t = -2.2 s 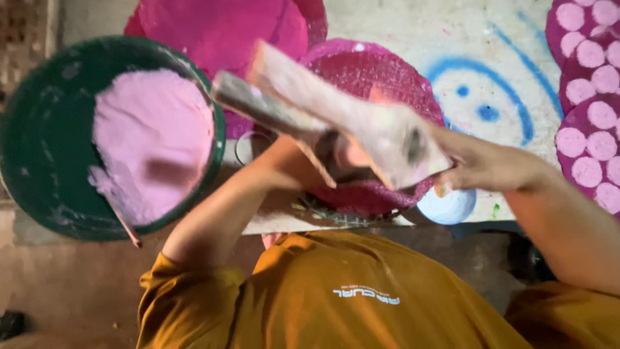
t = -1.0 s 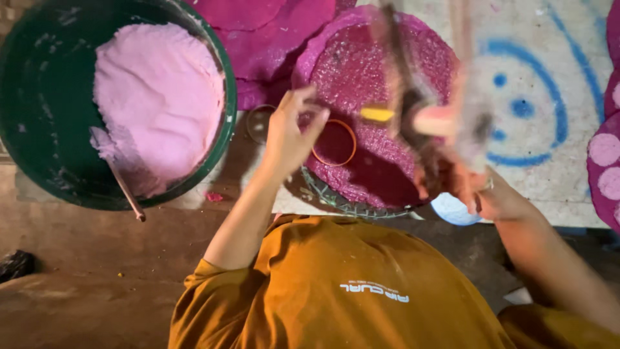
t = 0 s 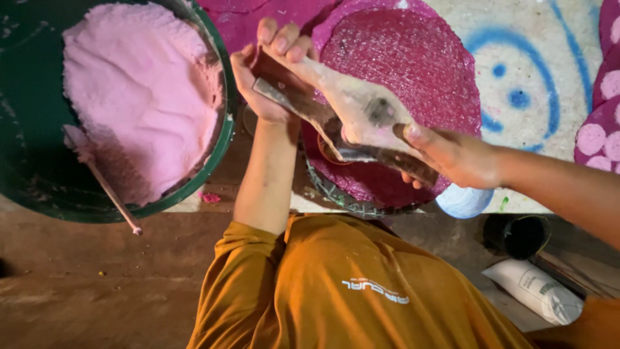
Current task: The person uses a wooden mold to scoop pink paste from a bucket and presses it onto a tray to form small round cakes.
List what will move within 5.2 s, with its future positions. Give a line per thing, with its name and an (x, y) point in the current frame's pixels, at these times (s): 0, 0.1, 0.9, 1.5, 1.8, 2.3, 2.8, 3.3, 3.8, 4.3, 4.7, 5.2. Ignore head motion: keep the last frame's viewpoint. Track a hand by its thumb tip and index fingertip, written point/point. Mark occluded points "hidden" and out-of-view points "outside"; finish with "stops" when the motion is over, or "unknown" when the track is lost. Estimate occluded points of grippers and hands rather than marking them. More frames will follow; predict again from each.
wooden dough press with brass nozzle: (354, 121) (354, 124) (342, 118) (354, 102) (385, 104) (491, 136) (495, 139) (384, 120) (342, 88) (355, 77) (345, 92) (356, 79)
orange ring mold: (334, 147) (334, 147) (334, 147) (334, 147) (334, 147) (336, 141) (336, 96) (335, 113) stops
left hand: (250, 47)/(266, 44) (255, 58)/(271, 54) (231, 36)/(268, 47) (269, 15)/(295, 32) (301, 84)/(306, 53) (341, 170)/(325, 108) (338, 110)/(326, 54) (288, 37)/(344, 36) (225, 16)/(261, 32) (253, 3)/(279, 25) (250, 14)/(275, 39) (255, 3)/(282, 25)
right hand: (411, 126)/(401, 170) (411, 130)/(407, 178) (393, 132)/(392, 168) (402, 125)/(402, 149) (448, 161)/(404, 152) (516, 200)/(470, 151) (519, 204)/(462, 162) (438, 140)/(409, 166) (380, 94)/(390, 127) (386, 88)/(395, 102) (379, 100)/(392, 127) (385, 88)/(392, 101)

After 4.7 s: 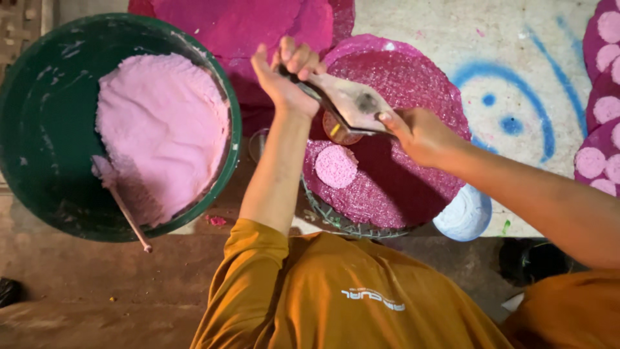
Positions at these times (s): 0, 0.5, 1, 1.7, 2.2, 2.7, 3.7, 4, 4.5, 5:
wooden dough press with brass nozzle: (351, 107) (360, 95) (365, 85) (460, 107) (506, 142) (507, 159) outside outside outside outside
orange ring mold: (343, 126) (343, 126) (343, 126) (343, 127) (333, 127) (345, 95) stops
wooden spatula stick: (124, 208) (124, 208) (124, 208) (124, 208) (124, 208) (124, 208) hidden hidden (117, 149) (125, 131)
left hand: (264, 42)/(286, 63) (268, 32)/(292, 50) (299, 68)/(331, 89) (325, 139)/(329, 106) (346, 151)/(325, 101) (439, 183)/(457, 84) (6, 318)/(25, 281) outside outside outside
right hand: (383, 113)/(396, 138) (388, 102)/(395, 115) (398, 99)/(392, 107) (482, 151)/(441, 160) (515, 186)/(466, 177) (501, 204)/(475, 208) (201, 301)/(201, 276) outside (52, 180)/(46, 168) (69, 184)/(86, 179)

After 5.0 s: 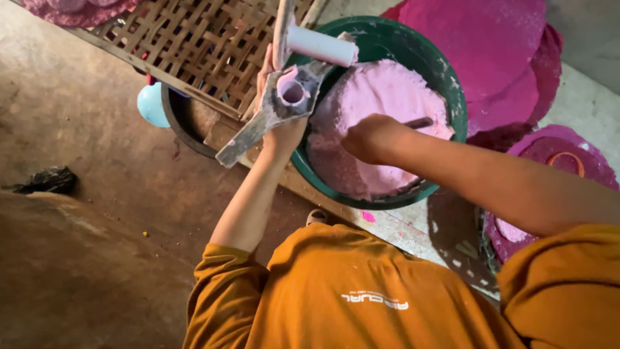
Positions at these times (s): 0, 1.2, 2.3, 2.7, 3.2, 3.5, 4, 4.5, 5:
wooden dough press with brass nozzle: (291, 92) (321, 122) (337, 129) (332, 130) (337, 127) (310, 106) (323, 99) (302, 64) (494, 215)
wooden spatula stick: (402, 127) (513, 147) (518, 156) (475, 166) (431, 156) (400, 127) (388, 137) (385, 183) (356, 123)
left hand: (312, 89)/(295, 75) (332, 115)/(330, 93) (353, 161)/(339, 98) (360, 150)/(343, 91) (365, 141)/(357, 90) (335, 114)/(320, 67) (335, 103)/(322, 73) (321, 94)/(318, 74) (466, 235)/(490, 211)
right hand: (358, 147)/(363, 148) (478, 156)/(467, 144) (469, 161)/(451, 144) (431, 168)/(420, 155) (387, 152)/(383, 138) (422, 145)/(409, 110) (397, 143)/(395, 122) (389, 186)/(379, 163) (616, 273)/outside

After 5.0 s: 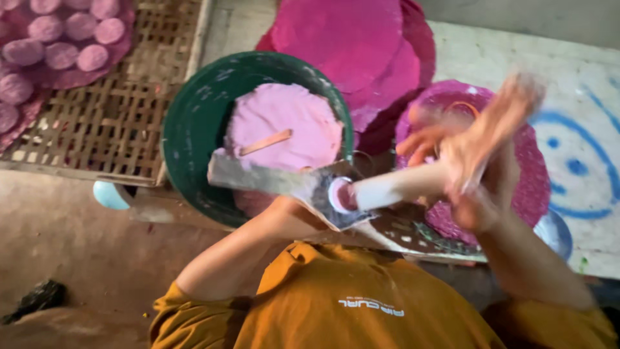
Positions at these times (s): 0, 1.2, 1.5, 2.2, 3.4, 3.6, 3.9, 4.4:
wooden dough press with brass nozzle: (354, 192) outside outside (508, 172) (482, 124) (478, 126) (495, 130) (495, 119)
round tray with magenta mat: (475, 165) (459, 168) (487, 171) (520, 158) stops
left hand: (351, 216)/(365, 187) (402, 126)/(389, 119) (430, 184)/(410, 154) (454, 100)/(494, 90) (424, 69)/(445, 78) (420, 69)/(439, 79) (439, 75)/(457, 82) (444, 57)/(476, 65)
right hand: (438, 211)/(420, 136) outside/(578, 214) (616, 222)/(573, 191) (560, 188)/(498, 206) (523, 144)/(510, 171) (512, 152)/(504, 185) (530, 148)/(519, 182) (530, 147)/(506, 167)

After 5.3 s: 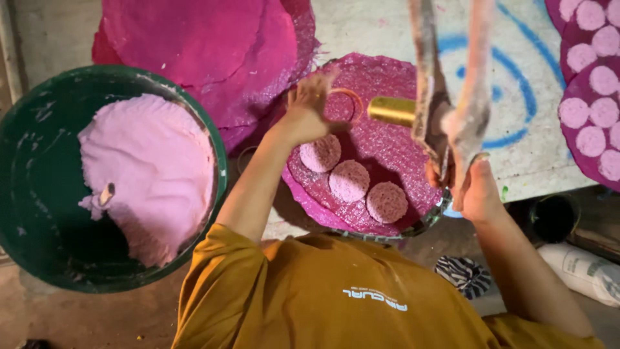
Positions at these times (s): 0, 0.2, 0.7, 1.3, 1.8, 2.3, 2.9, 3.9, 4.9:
wooden dough press with brass nozzle: (444, 118) (399, 114) (350, 93) (364, 84) (378, 90) (369, 75) (420, 80) (480, 144) (510, 149)
orange ring mold: (342, 109) (350, 116) (350, 116) (350, 116) (350, 116) (350, 116) (342, 114) (343, 117) (379, 149)
left hand: (351, 131)/(334, 60) (321, 70)/(346, 33) (265, 36)/(289, 46) (292, 29)/(307, 41) (301, 41)/(318, 51) (287, 10)/(313, 21) (336, 131)/(348, 110) (328, 120)/(336, 116) (380, 171)/(373, 133)
right hand: (489, 160)/(438, 151) (445, 141)/(412, 157) (391, 99)/(406, 135) (402, 93)/(404, 103) (410, 97)/(424, 121) (403, 86)/(407, 102) (447, 108)/(422, 127) (491, 177)/(449, 174) (517, 187)/(472, 177)

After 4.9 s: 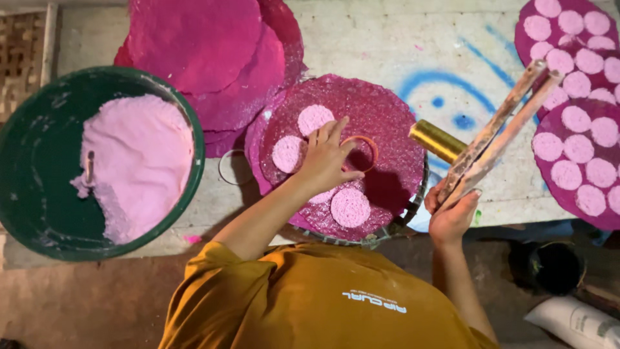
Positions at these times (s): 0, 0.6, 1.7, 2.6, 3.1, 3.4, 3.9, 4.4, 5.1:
wooden dough press with brass nozzle: (477, 160) (266, 244) outside outside outside outside outside outside outside
orange ring mold: (358, 155) (321, 160) stops
wooden spatula stick: (89, 170) (89, 170) hidden (107, 178) (87, 218) (23, 185) outside (10, 194) outside
left hand: (359, 176)/(355, 141) (287, 252)/(286, 214) outside outside outside outside outside outside outside
right hand: (482, 195)/(444, 187) (318, 269)/(316, 229) outside (96, 186)/(85, 186) (92, 229)/(66, 224) outside outside outside outside

